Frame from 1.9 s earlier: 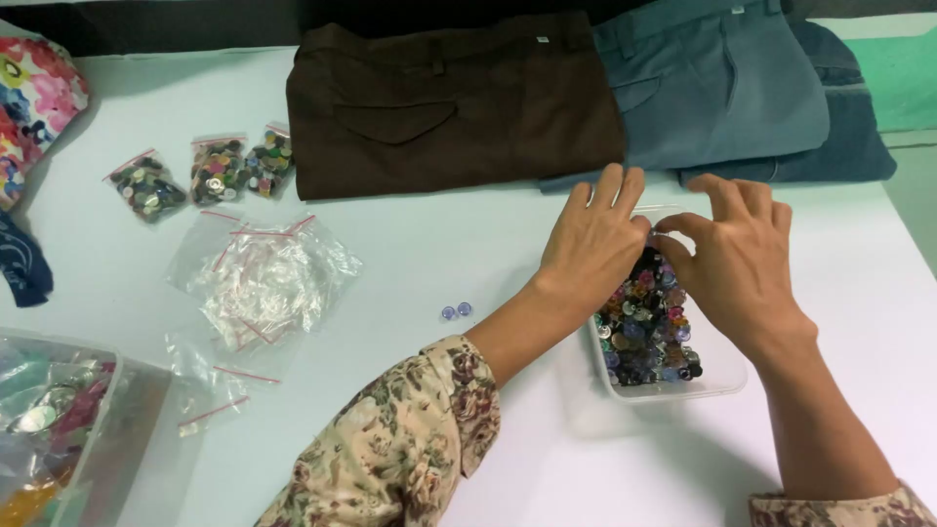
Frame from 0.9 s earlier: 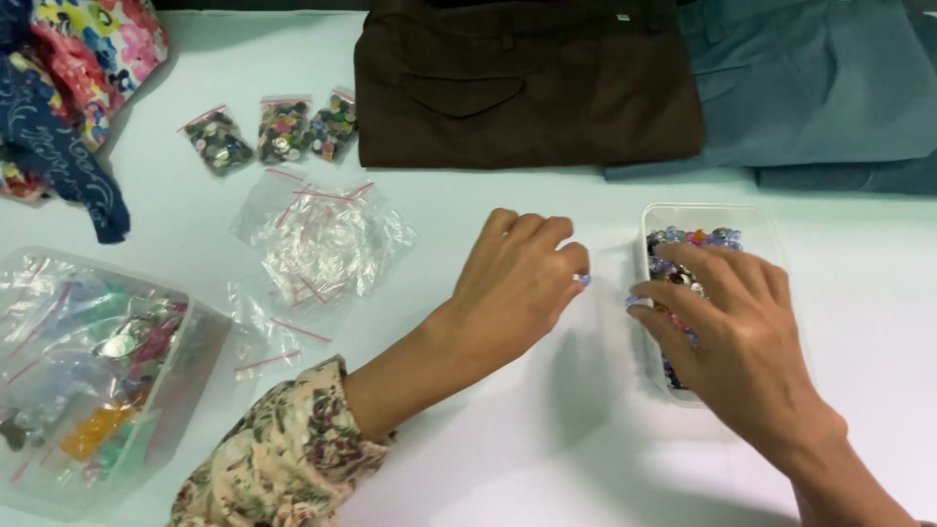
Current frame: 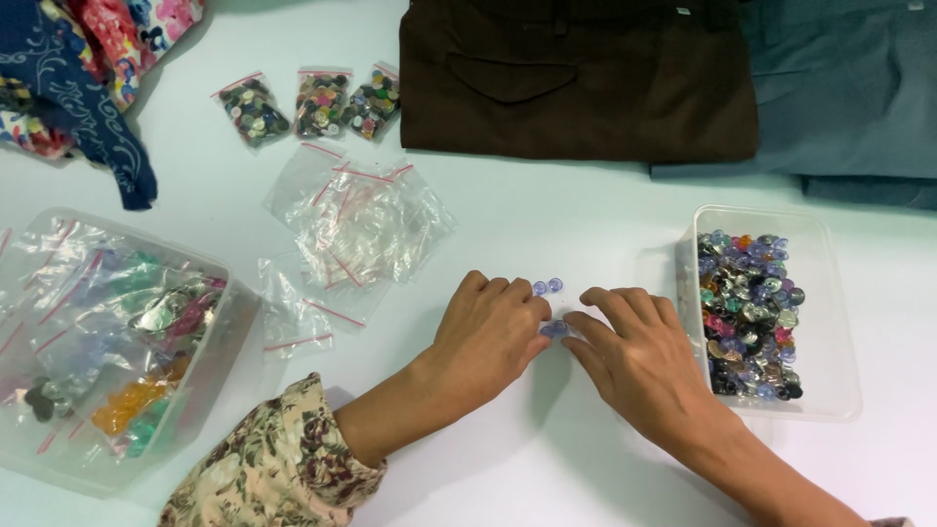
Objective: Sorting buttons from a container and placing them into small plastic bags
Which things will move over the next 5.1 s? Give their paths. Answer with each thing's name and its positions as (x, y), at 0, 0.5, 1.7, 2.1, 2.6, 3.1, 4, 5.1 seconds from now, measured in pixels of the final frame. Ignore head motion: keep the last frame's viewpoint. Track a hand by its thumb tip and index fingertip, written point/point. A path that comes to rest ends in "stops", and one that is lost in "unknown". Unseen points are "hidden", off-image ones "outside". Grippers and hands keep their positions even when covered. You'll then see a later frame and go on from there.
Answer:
translucent purple button: hidden hidden hidden (613, 314) (550, 381) (552, 369) stops
translucent purple button: hidden hidden hidden (676, 314) (568, 380) (575, 384) stops
left hand: (546, 336)/(536, 322) (698, 264)/(721, 272) (719, 246)/(739, 246) (611, 321)/(605, 303) (548, 390)/(543, 371) (600, 361)/(595, 336) (698, 256)/(705, 265) (561, 419)/(561, 399)
right hand: (570, 343)/(569, 319) (801, 262)/(798, 245) (777, 261)/(777, 257) (691, 320)/(696, 308) (580, 382)/(578, 371) (638, 368)/(635, 344) (759, 260)/(743, 247) (611, 422)/(609, 407)

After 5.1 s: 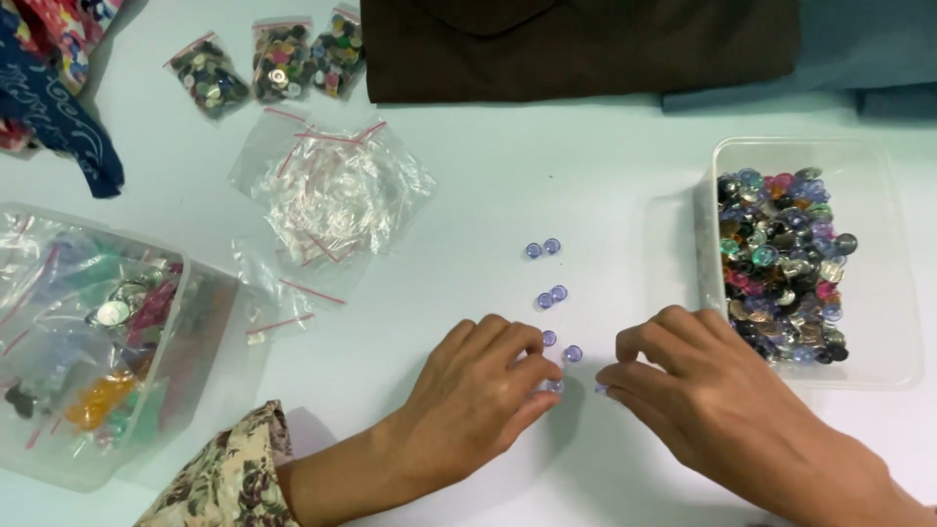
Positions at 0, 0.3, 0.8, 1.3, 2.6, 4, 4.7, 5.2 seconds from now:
translucent purple button: (602, 389) (573, 407) (569, 395) stops
left hand: (554, 394)/(553, 372) (546, 412)/(535, 392) (541, 350)/(537, 330) (554, 362)/(545, 334) (755, 185)/(753, 207) (527, 208)/(530, 192) (318, 119)/(306, 104) (310, 122)/(314, 116)
right hand: (610, 395)/(608, 379) (575, 404)/(573, 393) (582, 372)/(583, 348) (574, 356)/(580, 335) (804, 205)/(792, 209) (558, 213)/(557, 198) (370, 151)/(369, 133) (346, 129)/(350, 111)

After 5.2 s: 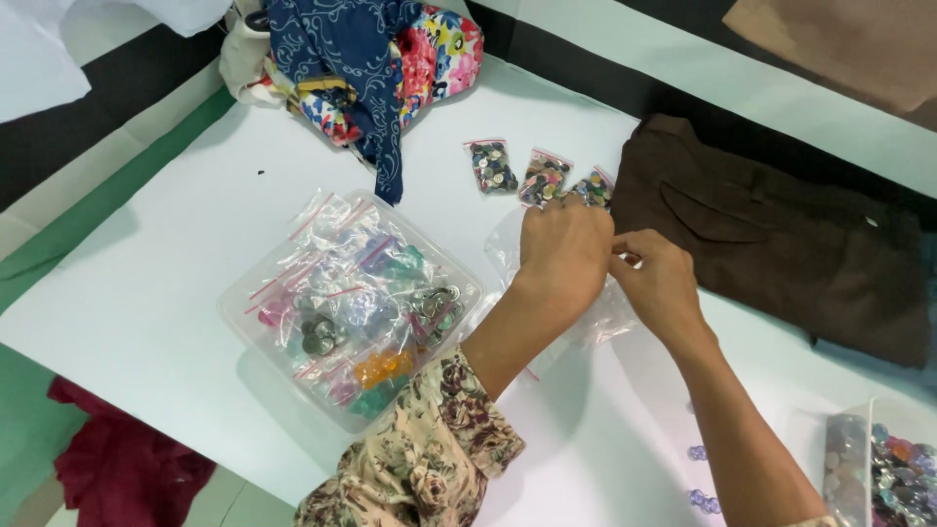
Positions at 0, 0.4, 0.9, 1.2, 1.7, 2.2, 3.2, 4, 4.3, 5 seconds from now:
translucent purple button: hidden (711, 373) (711, 373) (711, 373) (711, 373) (711, 373) (711, 373) (724, 368) (729, 366) hidden
translucent purple button: hidden (725, 380) (725, 380) (725, 380) (725, 380) (725, 380) (725, 380) (737, 373) (742, 371) hidden
small clear zip bag with red seal: (615, 278) (707, 312) (723, 367) (726, 369) (745, 393) (735, 403) (693, 353) (696, 365) stops
left hand: (586, 244)/(587, 240) (713, 332)/(702, 318) (742, 383)/(715, 381) (733, 383)/(717, 377) (765, 416)/(770, 380) (739, 439)/(762, 394) (702, 391)/(708, 335) (695, 400)/(710, 343) stops
right hand: (604, 259)/(607, 247) (719, 332)/(721, 318) (752, 386)/(762, 364) (744, 398)/(753, 382) (759, 419)/(757, 411) (756, 428)/(751, 425) (763, 394)/(754, 380) (707, 381)/(708, 366) (730, 375)/(734, 356) (736, 384)/(732, 371)

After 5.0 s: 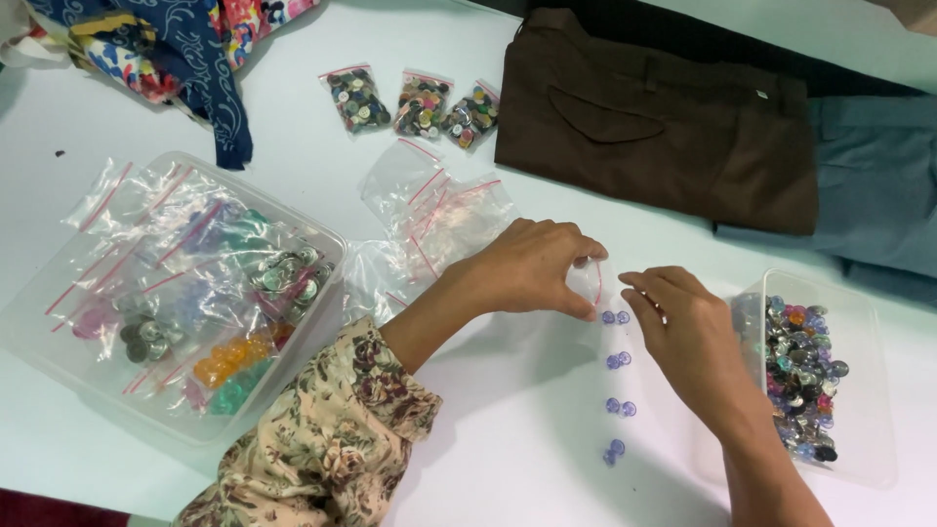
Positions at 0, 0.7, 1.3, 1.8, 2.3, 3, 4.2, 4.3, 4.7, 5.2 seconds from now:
translucent purple button: (609, 316) (603, 312) (625, 290) hidden hidden hidden hidden hidden hidden hidden
translucent purple button: (622, 316) (616, 312) (635, 293) hidden hidden hidden hidden hidden hidden hidden
translucent purple button: (613, 362) (613, 362) (613, 362) (613, 362) (607, 352) (622, 323) hidden hidden hidden hidden
translucent purple button: (624, 357) (624, 357) (624, 357) (624, 357) (619, 350) (633, 323) hidden hidden hidden hidden
translucent purple button: (613, 405) (613, 405) (613, 405) (613, 405) (613, 405) (613, 405) (611, 401) (610, 401) (610, 400) (602, 364)
translucent purple button: (630, 408) (630, 408) (630, 408) (630, 408) (630, 408) (630, 408) (624, 399) (623, 400) (624, 399) (619, 365)
small clear zip bag with red seal: (586, 280) (590, 281) (596, 293) (595, 292) (593, 294) (595, 307) (601, 317) (600, 318) (600, 324) (612, 359)
left hand: (589, 315)/(596, 255) (585, 319)/(596, 260) (601, 329)/(605, 287) (597, 325)/(589, 288) (592, 326)/(580, 295) (595, 341)/(608, 287) (593, 354)/(601, 309) (593, 354)/(601, 310) (591, 361)/(590, 326) (603, 398)/(637, 345)
right hand: (630, 290)/(626, 277) (609, 322)/(613, 318) (629, 302)/(623, 281) (637, 341)/(627, 323) (614, 357)/(601, 361) (628, 337)/(620, 318) (618, 414)/(604, 389) (617, 412)/(603, 391) (616, 410)/(602, 392) (640, 382)/(643, 363)

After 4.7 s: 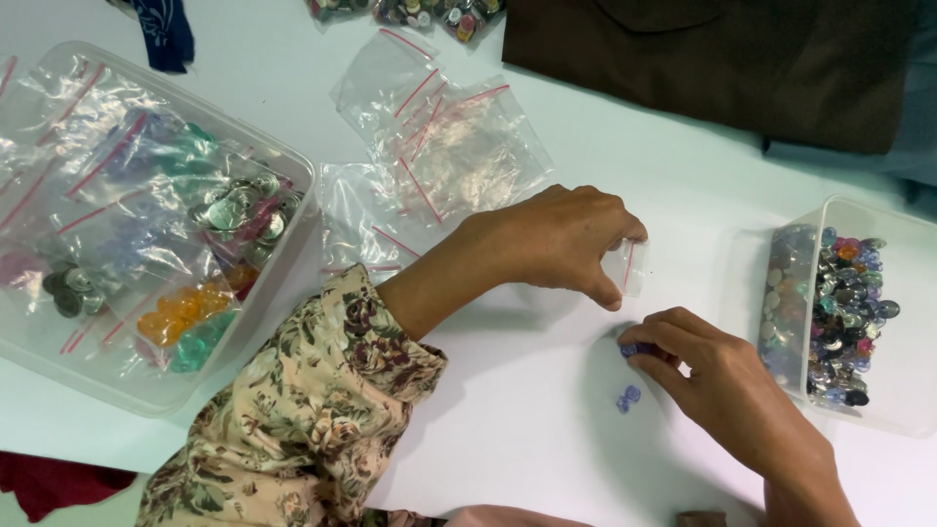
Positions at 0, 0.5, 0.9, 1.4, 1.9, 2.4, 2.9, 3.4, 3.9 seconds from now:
translucent purple button: (628, 350) (625, 313) hidden hidden hidden hidden hidden hidden hidden
translucent purple button: (644, 348) (644, 314) hidden hidden hidden hidden hidden hidden hidden
translucent purple button: (622, 403) (622, 403) (622, 403) (608, 404) (687, 351) hidden hidden hidden hidden
translucent purple button: (631, 394) (631, 394) (631, 394) (620, 400) (698, 351) hidden hidden hidden hidden
small clear zip bag with red seal: (625, 268) (636, 308) (641, 287) (640, 291) (645, 314) (641, 320) (679, 313) (679, 300) (688, 270)
left hand: (612, 311)/(612, 269) (626, 354)/(665, 291) (626, 331)/(665, 262) (625, 337)/(661, 271) (632, 358)/(671, 287) (653, 365)/(687, 332) (662, 325)/(702, 258) (641, 313)/(643, 303) (647, 300)/(640, 295)
right hand: (635, 361)/(619, 341) (671, 337)/(677, 316) (641, 407)/(629, 389) (608, 410)/(600, 408) (681, 357)/(691, 345) (674, 353)/(669, 325) (698, 312)/(720, 306) (704, 311)/(729, 301) (668, 298)/(672, 292)

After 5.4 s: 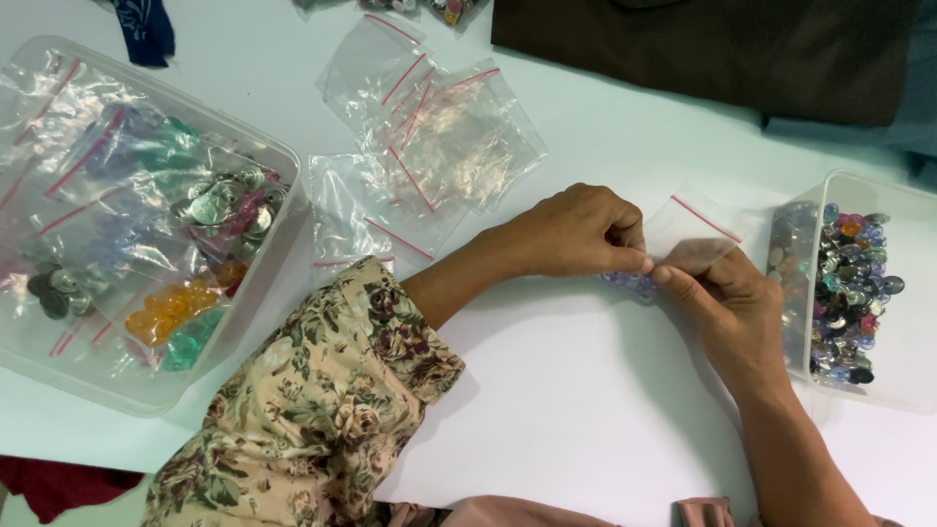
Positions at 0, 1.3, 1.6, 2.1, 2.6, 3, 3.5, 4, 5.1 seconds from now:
small clear zip bag with red seal: (675, 246) (678, 241) (676, 232) (672, 237) (685, 240) (693, 252) (701, 263) (694, 261) (691, 231)
left hand: (643, 268)/(626, 268) (650, 264)/(655, 259) (654, 259)/(646, 265) (655, 261)/(616, 262) (659, 265)/(655, 264) (661, 275)/(658, 278) (682, 275)/(682, 263) (687, 253)/(681, 244) (666, 238)/(661, 240)
right hand: (661, 275)/(662, 277) (668, 270)/(670, 260) (674, 268)/(679, 258) (671, 273)/(680, 258) (676, 271)/(684, 253) (706, 261)/(717, 253) (711, 266)/(723, 265) (656, 277)/(656, 278) (681, 264)/(689, 242)

